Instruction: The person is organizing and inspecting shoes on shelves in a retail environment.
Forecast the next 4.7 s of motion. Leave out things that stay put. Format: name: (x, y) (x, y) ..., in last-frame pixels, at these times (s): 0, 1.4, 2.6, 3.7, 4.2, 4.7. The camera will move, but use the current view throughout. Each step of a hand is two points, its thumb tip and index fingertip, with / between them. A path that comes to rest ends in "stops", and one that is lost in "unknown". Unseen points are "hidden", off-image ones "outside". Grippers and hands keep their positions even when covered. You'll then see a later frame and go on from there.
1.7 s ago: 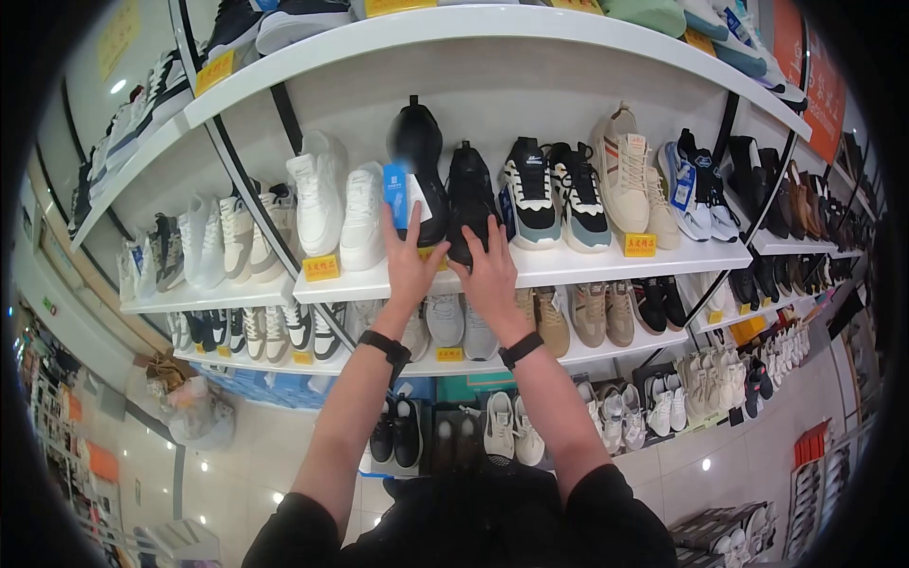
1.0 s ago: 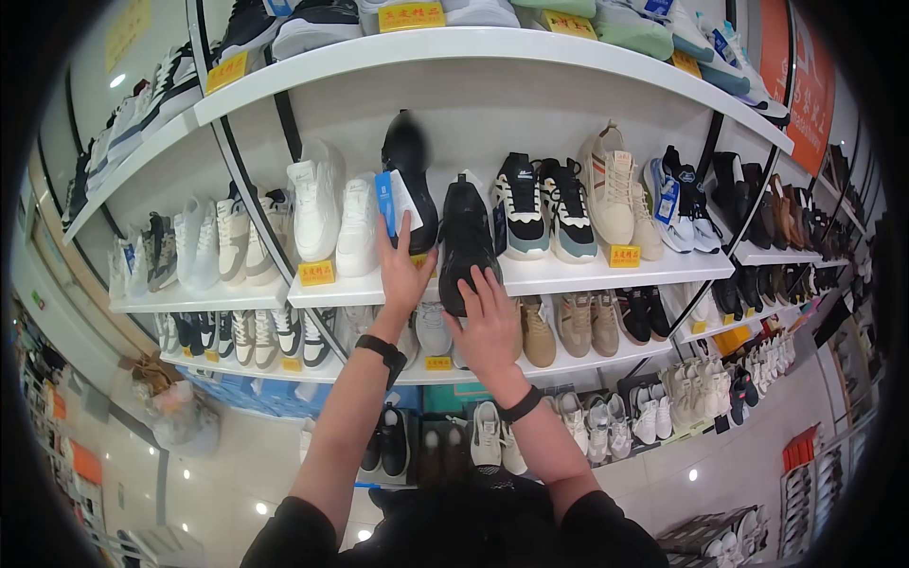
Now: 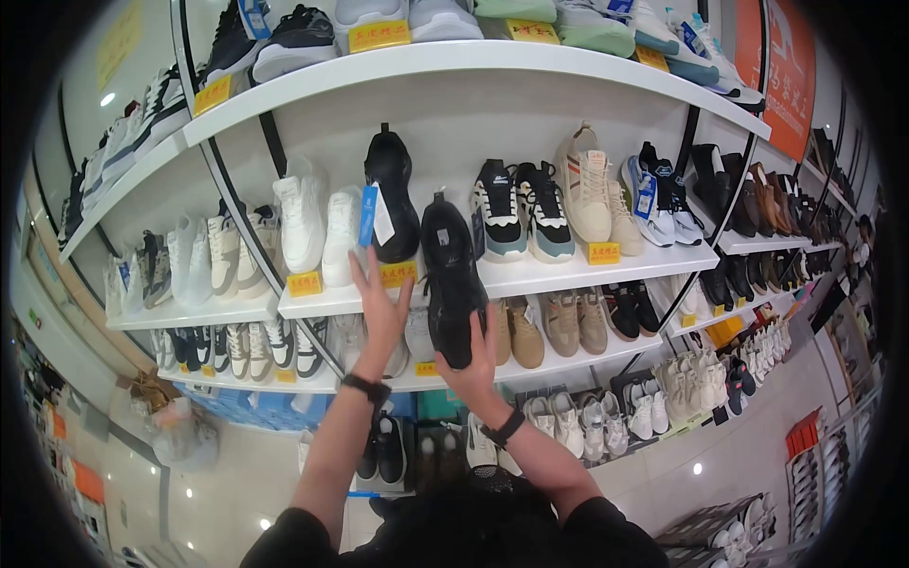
black sneaker with white tag: (452, 277) (410, 398) (424, 418) (457, 287) (450, 248) (434, 217)
left hand: (410, 281)/(369, 245) (386, 460)/(384, 399) (385, 485)/(392, 416) (471, 298)/(451, 271) (433, 298)/(419, 279) (407, 240)/(363, 219)
right hand: (442, 352)/(474, 309) (434, 412)/(428, 409) (458, 432)/(455, 434) (446, 366)/(469, 311) (437, 298)/(457, 255) (429, 259)/(447, 224)

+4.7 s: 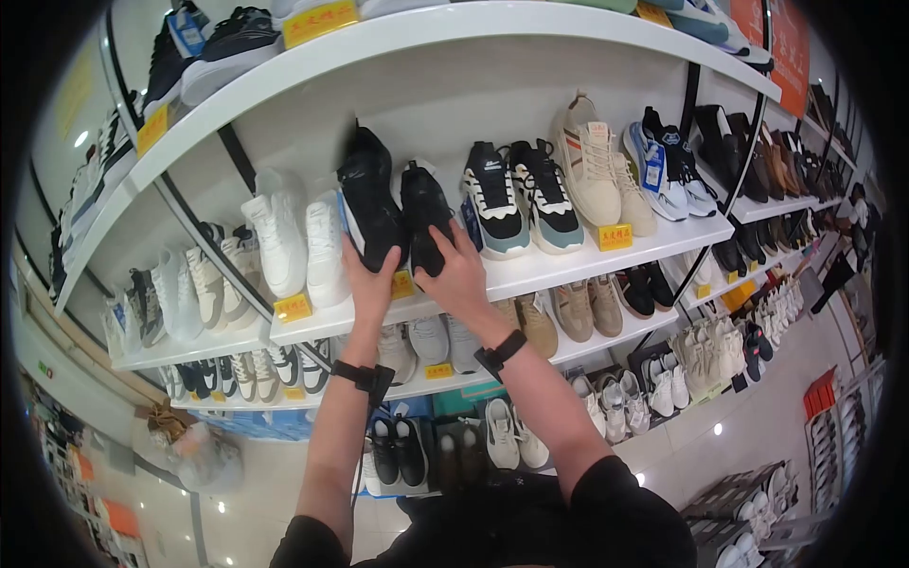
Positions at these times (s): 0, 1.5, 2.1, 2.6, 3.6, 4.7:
black, white and teal sneaker with blue tag: (496, 199) (497, 197) (521, 219) (479, 285) (397, 341) (546, 360)
left hand: (397, 247)/(348, 229) (384, 246)/(337, 233) (375, 251)/(330, 245) (463, 440)/(407, 335) (378, 458)/(311, 392) (567, 403)/(494, 317)
right hand: (425, 267)/(440, 225) (487, 257)/(496, 213) (504, 306)/(531, 273) (481, 416)/(502, 378) (382, 480)/(412, 403) (597, 379)/(625, 355)

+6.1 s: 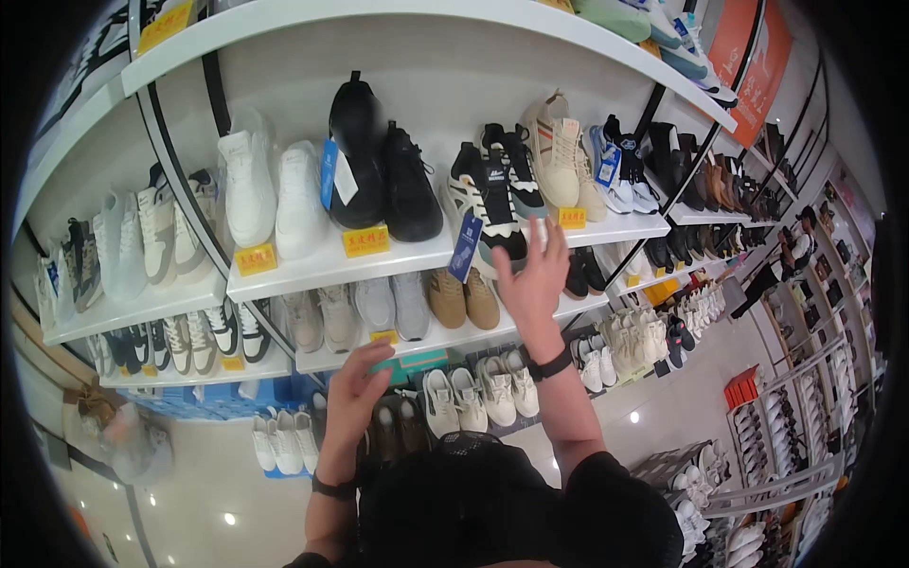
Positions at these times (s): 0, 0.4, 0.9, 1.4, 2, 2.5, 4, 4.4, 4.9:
black, white and teal sneaker with blue tag: (487, 206) (472, 177) (472, 165) stops
black, white and teal sneaker with white tag: (517, 170) (517, 170) (517, 170) (535, 167) (539, 167) (547, 169) (490, 299) (436, 300) (476, 286)
left hand: (388, 369)/(392, 348) (359, 376)/(362, 359) (383, 377)/(385, 357) (436, 365)/(436, 349) (518, 358)/(516, 342) (529, 357)/(528, 341) (416, 377)/(375, 332) (472, 380)/(441, 351) (497, 360)/(477, 327)
right hand: (504, 243)/(531, 213) (465, 221)/(475, 187) (457, 203)/(469, 170) (512, 217)/(538, 181) (515, 218)/(538, 188) (521, 217)/(545, 193) (480, 354)/(525, 293) (500, 342)/(540, 294) (509, 345)/(557, 296)

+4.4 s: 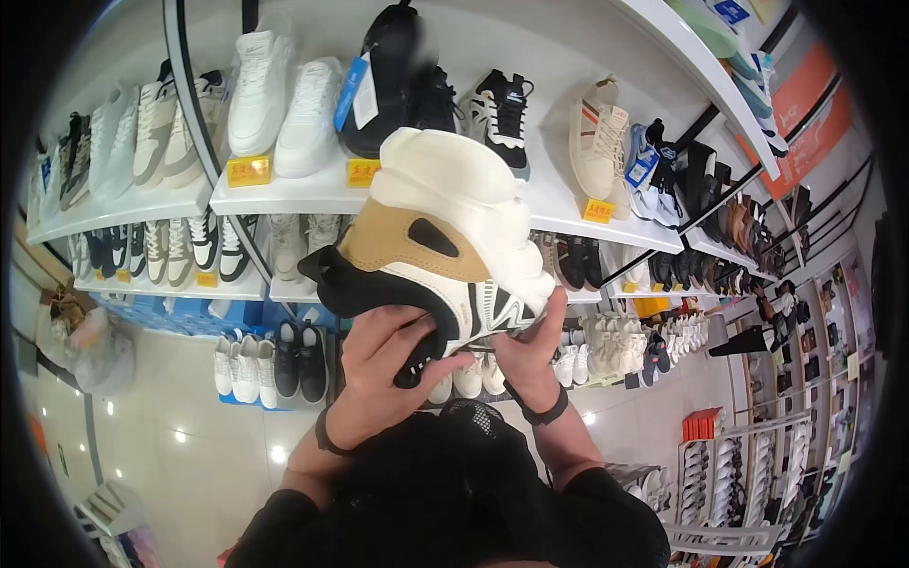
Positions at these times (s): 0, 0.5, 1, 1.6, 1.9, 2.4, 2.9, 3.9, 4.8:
black, white and teal sneaker with white tag: (440, 256) (484, 251) (511, 268) (533, 304) (533, 318) (528, 320) (534, 321) (520, 306) (525, 312)
left hand: (458, 356)/(433, 317) (492, 339)/(481, 298) (495, 388)/(510, 335) (453, 320)/(429, 242) (507, 361)/(467, 322) (544, 352)/(506, 326) (551, 344)/(526, 312) (504, 312)/(503, 306) (529, 317)/(503, 287)
right hand: (493, 317)/(554, 278) (501, 323)/(569, 285) (517, 349)/(503, 305) (527, 368)/(517, 331) (528, 372)/(519, 333) (530, 376)/(520, 337) (536, 379)/(527, 340) (522, 359)/(509, 320) (530, 368)/(512, 327)

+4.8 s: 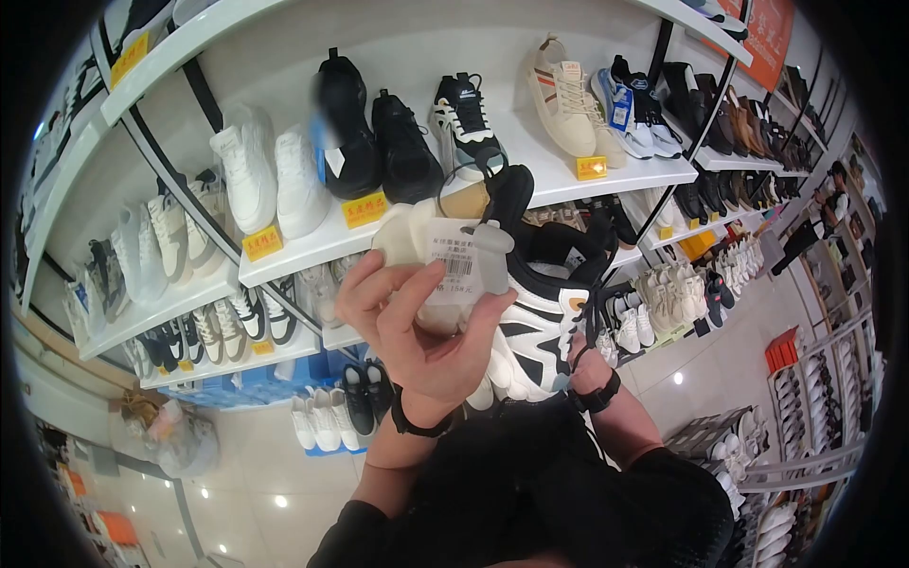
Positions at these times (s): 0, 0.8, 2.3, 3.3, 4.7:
black, white and teal sneaker with blue tag: (467, 128) (468, 126) (475, 119) (493, 118) (493, 118)
black, white and teal sneaker with white tag: (521, 287) (573, 191) (519, 118) (526, 121) (526, 121)
beige sneaker with orange stripe: (561, 98) (561, 98) (561, 98) (580, 91) (642, 185)
left hand: (501, 287)/(436, 265) (509, 172)/(491, 140) (502, 176)/(500, 147) (502, 165)/(492, 139) (596, 213)/(557, 184)
right hand: (561, 341)/(536, 307) (588, 232)/(591, 211) (520, 156)/(539, 130) (572, 118)/(606, 84) (675, 196)/(648, 171)

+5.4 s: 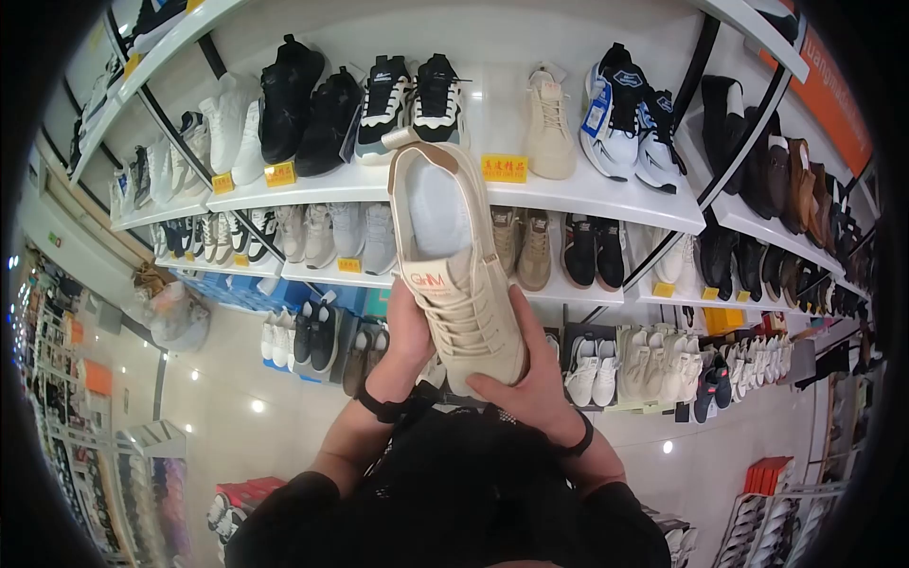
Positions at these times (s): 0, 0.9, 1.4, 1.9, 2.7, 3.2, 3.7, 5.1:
beige sneaker with orange stripe: (454, 270) (496, 273) (520, 265) (445, 174) (501, 76) stops
beige sneaker with white tag: (548, 124) (548, 124) (548, 124) (548, 124) (555, 116) (556, 115) (555, 116) (557, 153)
left hand: (405, 259)/(446, 239) (507, 356)/(489, 346) (530, 366)/(505, 337) (485, 239)/(438, 191) (527, 92)/(476, 49) (528, 95)/(479, 64) (527, 100)/(480, 65) (523, 140)/(474, 93)
right hand: (467, 378)/(512, 283) (505, 359)/(541, 307) (495, 368)/(561, 298) (497, 306)/(541, 235) (532, 158)/(565, 119) (535, 157)/(568, 119) (533, 159)/(570, 120) (575, 196)/(606, 201)

